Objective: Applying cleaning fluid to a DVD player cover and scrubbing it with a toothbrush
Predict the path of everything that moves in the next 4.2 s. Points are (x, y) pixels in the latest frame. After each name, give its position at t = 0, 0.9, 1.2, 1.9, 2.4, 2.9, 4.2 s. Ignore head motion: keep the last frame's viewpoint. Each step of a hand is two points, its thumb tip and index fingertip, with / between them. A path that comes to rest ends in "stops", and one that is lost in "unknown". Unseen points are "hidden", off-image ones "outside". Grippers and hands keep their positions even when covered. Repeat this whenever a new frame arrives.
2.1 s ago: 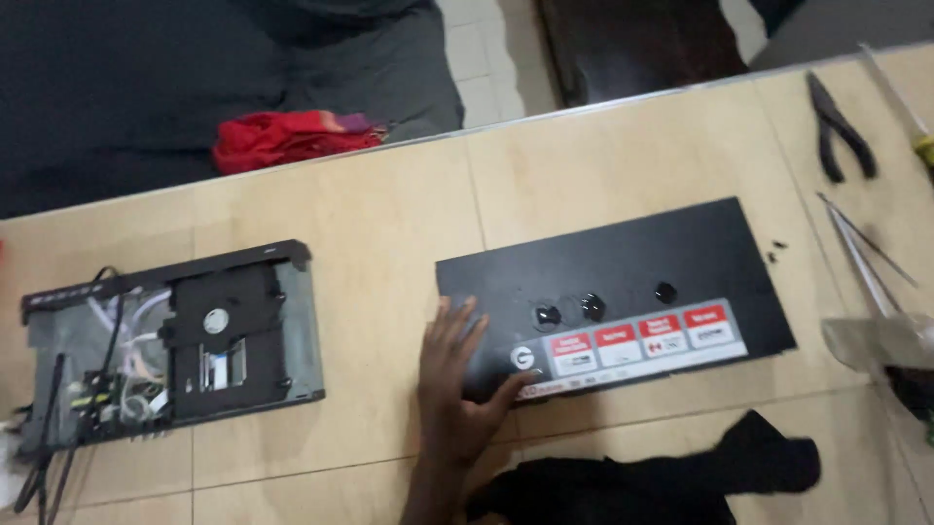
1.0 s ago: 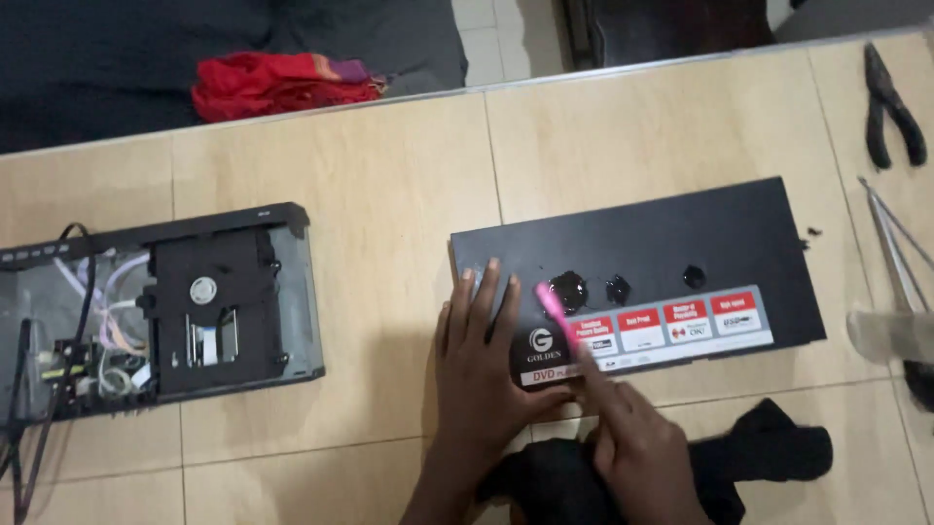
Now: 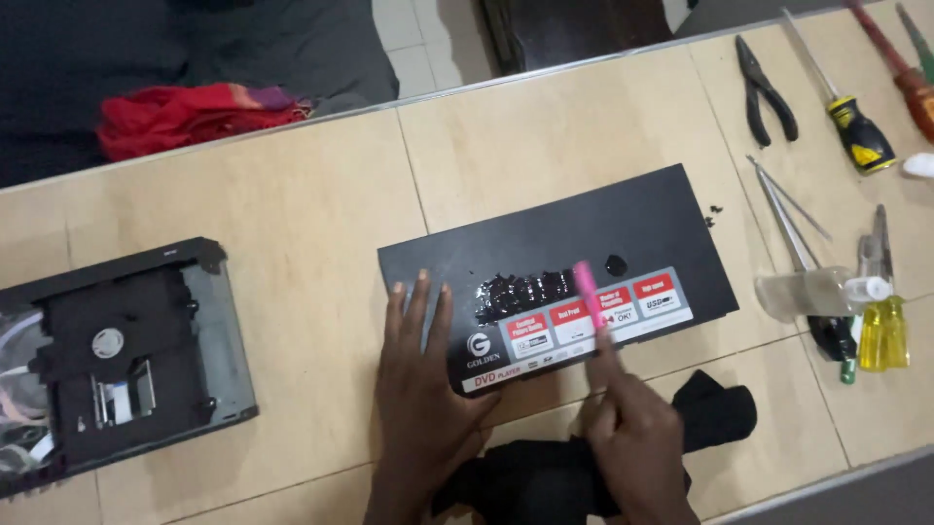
pink toothbrush: (597, 315) (594, 304) (571, 303) (596, 312) (601, 323) (608, 307) (488, 328)
left hand: (515, 373)/(448, 286) (514, 379)/(449, 290) (513, 380)/(447, 290) (507, 379)/(445, 291) (502, 381)/(439, 287) (508, 382)/(438, 291) (517, 382)/(387, 290)
right hand: (604, 393)/(594, 337) (602, 379)/(591, 317) (578, 389)/(568, 322) (634, 411)/(618, 329) (655, 407)/(634, 394) (626, 391)/(609, 333) (539, 396)/(509, 328)

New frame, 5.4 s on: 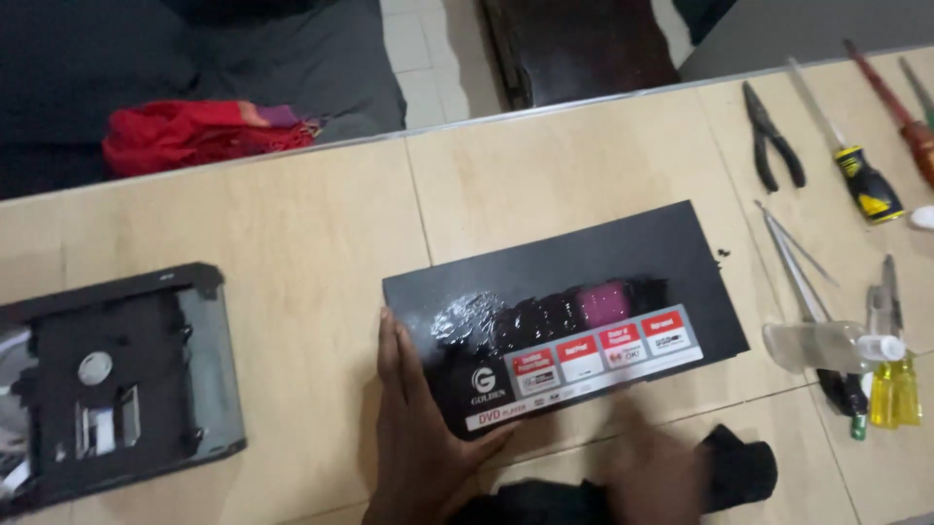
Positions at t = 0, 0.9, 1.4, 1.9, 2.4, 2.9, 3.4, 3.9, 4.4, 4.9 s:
pink toothbrush: (616, 338) (542, 369) (500, 369) (482, 348) (440, 323) (445, 316) (482, 305) (472, 341) (629, 325) (660, 332)
black DVD player cover: (563, 318) (573, 323) (563, 321) (567, 317) (572, 319) (584, 314) (576, 317) stops
left hand: (524, 421)/(402, 325) (413, 303)/(396, 257) (391, 305)/(388, 262) (379, 280)/(403, 262) (363, 253)/(396, 250) (388, 258)/(409, 244) (394, 236)/(433, 272) (417, 240)/(437, 274) (420, 234)/(433, 277) (425, 235)/(420, 292)
right hand: (637, 428)/(635, 367) (574, 436)/(554, 392) (553, 438)/(515, 388) (516, 427)/(477, 377) (459, 380)/(442, 341) (456, 367)/(443, 332) (497, 355)/(486, 318) (515, 378)/(497, 365) (614, 391)/(616, 368) (637, 392)/(627, 414)

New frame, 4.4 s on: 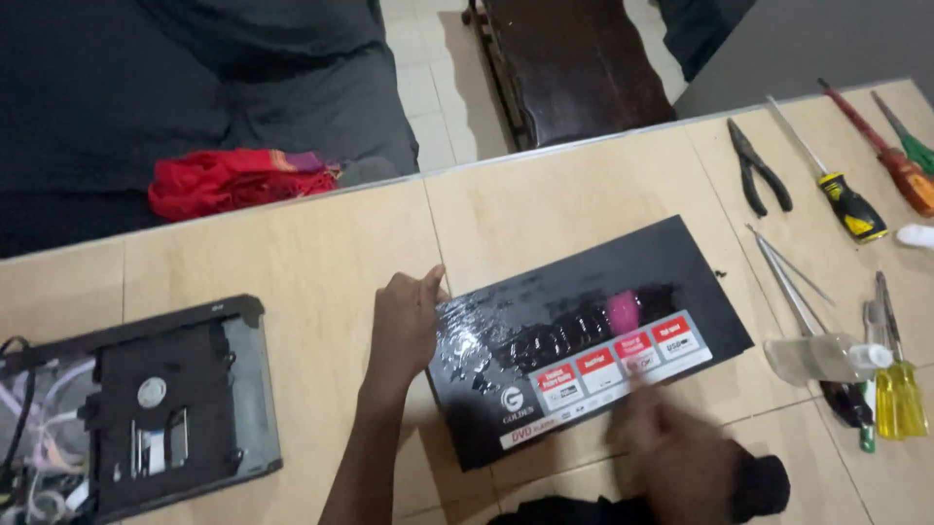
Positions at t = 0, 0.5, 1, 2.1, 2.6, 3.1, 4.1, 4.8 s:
pink toothbrush: (633, 347) (665, 354) (678, 342) (654, 293) (641, 283) (666, 287) (697, 377) (524, 424)
black DVD player cover: (584, 343) (582, 345) (576, 349) (579, 351) (580, 349) (580, 359) (553, 366) (575, 346)
left hand: (436, 268)/(448, 307) (440, 269)/(436, 321) (439, 269)/(446, 311) (450, 275)/(441, 330) (452, 274)/(444, 328) (453, 277)/(442, 334) (437, 286)/(427, 315) (434, 263)/(426, 315)
right hand: (623, 412)/(623, 389) (646, 413)/(639, 436) (671, 402)/(669, 373) (645, 350)/(640, 327) (639, 344)/(629, 298) (659, 334)/(656, 311) (699, 438)/(707, 408) (582, 476)/(567, 431)

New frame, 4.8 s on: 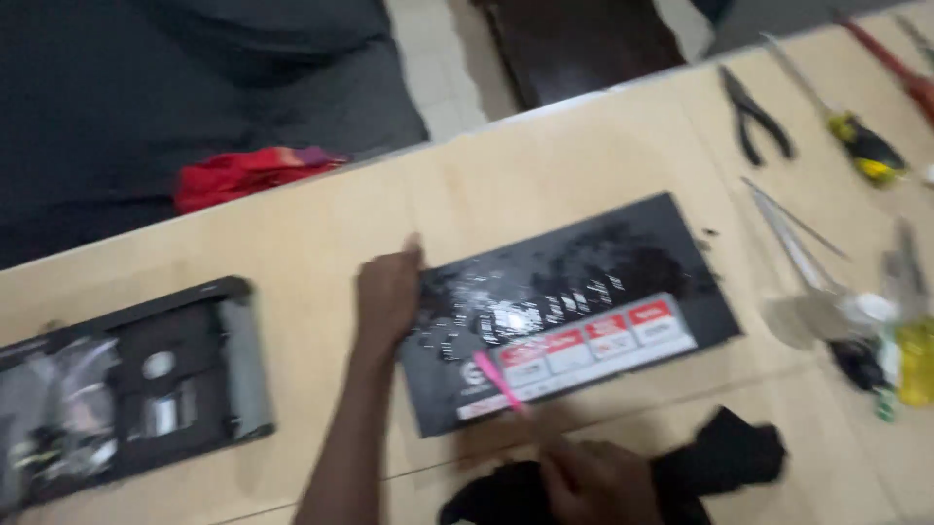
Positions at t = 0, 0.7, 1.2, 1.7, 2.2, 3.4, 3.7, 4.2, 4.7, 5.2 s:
pink toothbrush: (509, 394) (481, 398) (484, 434) (487, 447) (457, 433) (497, 355) (477, 360) (440, 267) (419, 276) (477, 325)
black DVD player cover: (562, 315) (555, 310) (552, 321) (552, 320) (550, 317) (472, 325) (513, 313) (513, 305) (524, 305) (510, 312)
left hand: (414, 238)/(412, 291) (432, 243)/(409, 293) (440, 245)/(409, 293) (442, 245)/(409, 295) (426, 239)/(412, 293) (426, 466)/(329, 337) (441, 388)/(372, 343) (445, 385)/(376, 343) (451, 385)/(379, 341) (413, 463)/(351, 291)
right hand: (570, 444)/(550, 400) (517, 447)/(488, 418) (515, 474)/(494, 441) (520, 489)/(496, 461) (501, 480)/(475, 450) (560, 376)/(511, 362) (520, 342)/(487, 351) (489, 284)/(463, 284) (465, 286)/(443, 286) (526, 385)/(486, 347)

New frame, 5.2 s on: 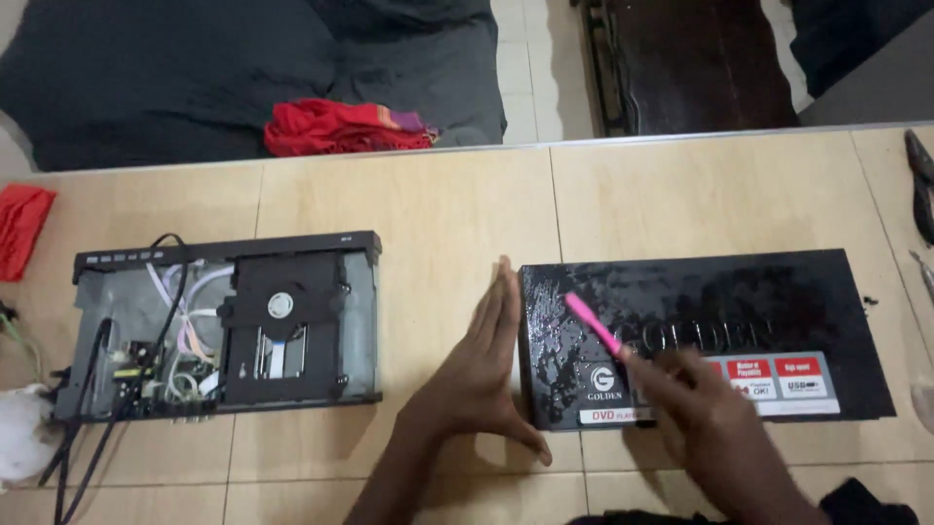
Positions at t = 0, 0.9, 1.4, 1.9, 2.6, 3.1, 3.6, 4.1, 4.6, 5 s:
pink toothbrush: (607, 338) (632, 390) (759, 375) (778, 362) (645, 336) (617, 324) (661, 323) (680, 313) (676, 305) (649, 377)
black DVD player cover: (700, 340) (706, 345) (691, 347) (685, 350) (683, 357) (688, 356) (691, 355) (688, 354) stops
left hand: (550, 469)/(511, 277) (548, 459)/(545, 283) (538, 464)/(540, 284) stops
right hand: (649, 411)/(618, 364) (662, 462)/(663, 450) (769, 465)/(779, 438) (751, 436)/(753, 396) (675, 381)/(663, 349) (643, 376)/(644, 313) (691, 361)/(679, 319) (688, 361)/(686, 321) (682, 356)/(681, 318) (666, 434)/(674, 393)

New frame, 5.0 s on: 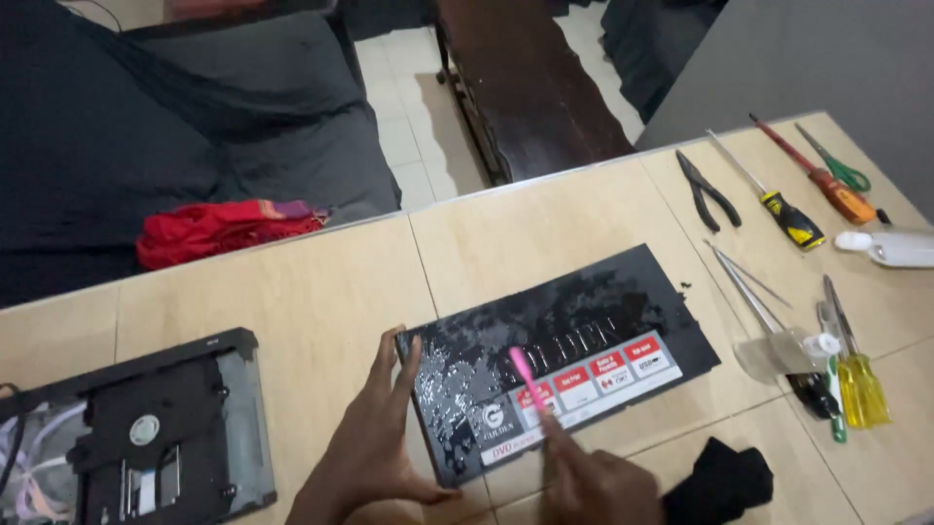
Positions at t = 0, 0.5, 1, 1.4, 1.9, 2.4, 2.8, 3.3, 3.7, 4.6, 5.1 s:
pink toothbrush: (536, 394) (559, 386) (623, 392) (679, 400) (677, 408) (696, 407) (710, 400) (695, 397) (698, 394) (699, 391) (677, 359)
black DVD player cover: (555, 363) (543, 365) (545, 364) (530, 364) (515, 361) (558, 355) (540, 360) (544, 357) (540, 358) (541, 355) (542, 364)
left hand: (459, 499)/(416, 338) (452, 499)/(414, 335) (446, 496)/(412, 332) (434, 495)/(408, 332) (414, 508)/(401, 334) (680, 410)/(645, 251) (661, 407)/(644, 257) (662, 406)/(636, 260) (660, 404)/(632, 260) (665, 404)/(620, 262) (667, 405)/(612, 268)
right hand: (561, 443)/(557, 403) (601, 435)/(601, 433) (666, 440)/(664, 399) (697, 450)/(698, 409) (699, 467)/(697, 426) (713, 453)/(712, 421) (714, 448)/(710, 412) (711, 442)/(707, 405) (716, 437)/(708, 399) (710, 433)/(705, 400) (701, 410)/(685, 368)

